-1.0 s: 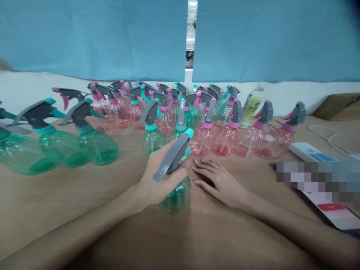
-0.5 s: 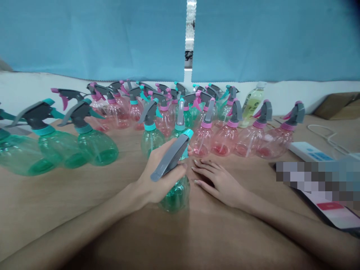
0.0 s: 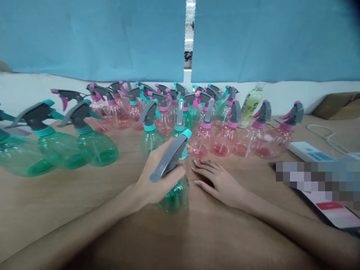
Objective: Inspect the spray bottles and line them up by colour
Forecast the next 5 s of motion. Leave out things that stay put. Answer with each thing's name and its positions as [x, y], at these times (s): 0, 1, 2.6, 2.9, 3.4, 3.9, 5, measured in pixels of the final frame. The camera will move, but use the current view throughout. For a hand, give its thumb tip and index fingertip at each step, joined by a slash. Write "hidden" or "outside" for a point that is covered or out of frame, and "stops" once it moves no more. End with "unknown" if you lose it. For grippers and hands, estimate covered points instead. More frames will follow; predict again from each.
left hand: [182, 163]/[183, 160] [184, 165]/[186, 159] [182, 163]/[178, 164] [183, 164]/[185, 161] [185, 164]/[179, 164] [186, 163]/[190, 152] [186, 164]/[187, 159]

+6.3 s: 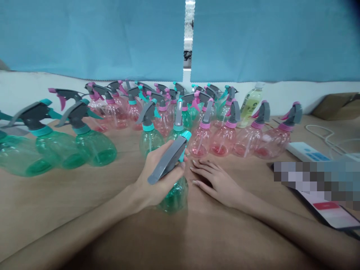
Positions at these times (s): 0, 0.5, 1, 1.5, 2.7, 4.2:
green spray bottle: [172, 184] [174, 182] [172, 185] [126, 202] [109, 149] [102, 144]
left hand: [183, 164]/[185, 160] [185, 161]/[190, 144] [184, 163]/[190, 142] [156, 167]/[160, 148] [62, 170]/[78, 168] [112, 167]/[120, 167]
right hand: [195, 184]/[190, 170] [196, 184]/[190, 170] [196, 184]/[190, 171] [167, 210]/[166, 175] [107, 156]/[130, 139] [140, 148]/[157, 136]

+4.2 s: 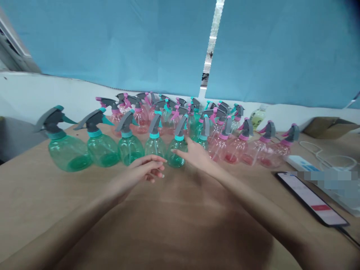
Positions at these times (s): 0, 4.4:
green spray bottle: [178, 148] [207, 179]
left hand: [164, 162]/[166, 164] [210, 163]/[212, 164]
right hand: [173, 150]/[183, 141] [219, 186]/[211, 172]

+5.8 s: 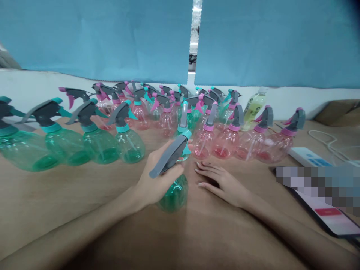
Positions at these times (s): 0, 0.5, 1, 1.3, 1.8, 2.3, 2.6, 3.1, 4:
left hand: [180, 163]/[186, 156] [180, 163]/[185, 162] [181, 163]/[188, 155] [182, 163]/[191, 150] [182, 163]/[192, 147] unknown

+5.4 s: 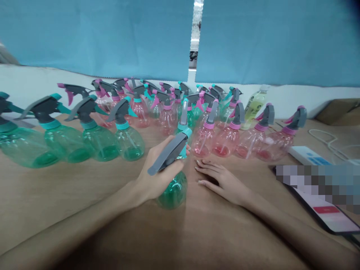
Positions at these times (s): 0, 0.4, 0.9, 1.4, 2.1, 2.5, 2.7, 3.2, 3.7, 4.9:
green spray bottle: [172, 181] [172, 181] [173, 180] [173, 180] [173, 180] [173, 179] [172, 180] [170, 180] [172, 180] [147, 159]
left hand: [179, 161]/[182, 158] [178, 161]/[181, 159] [182, 159]/[187, 149] [183, 159]/[187, 149] [182, 158]/[187, 149] [180, 160]/[183, 155] [180, 158]/[181, 155] [179, 158]/[182, 156] [179, 157]/[185, 145] [121, 187]/[117, 160]
right hand: [201, 185]/[194, 169] [201, 184]/[194, 169] [201, 185]/[195, 169] [201, 185]/[195, 169] [201, 184]/[194, 169] [201, 185]/[194, 169] [201, 185]/[194, 169] [201, 185]/[194, 169] [201, 186]/[194, 172] [142, 168]/[153, 146]

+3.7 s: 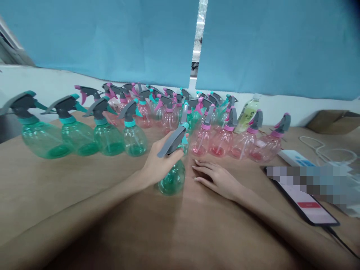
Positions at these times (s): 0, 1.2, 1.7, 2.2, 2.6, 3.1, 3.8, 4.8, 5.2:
green spray bottle: [172, 170] [151, 154] [156, 140] [156, 136] stops
green spray bottle: [182, 127] [182, 127] [182, 127] [182, 127] [179, 137] [180, 142] [180, 183] [176, 171] [174, 172]
left hand: [179, 151]/[184, 141] [129, 174]/[126, 152] [125, 176]/[127, 159] [142, 171]/[146, 159] [162, 171]/[166, 162] [170, 165]/[172, 159] [198, 159]/[197, 145] [186, 157]/[184, 154] [184, 158]/[185, 155]
right hand: [197, 180]/[192, 169] [146, 161]/[156, 142] [150, 145]/[160, 129] [172, 140]/[177, 135] [179, 140]/[190, 125] [175, 141]/[185, 134] [169, 191]/[185, 166] [192, 190]/[187, 165] [192, 189]/[187, 165]

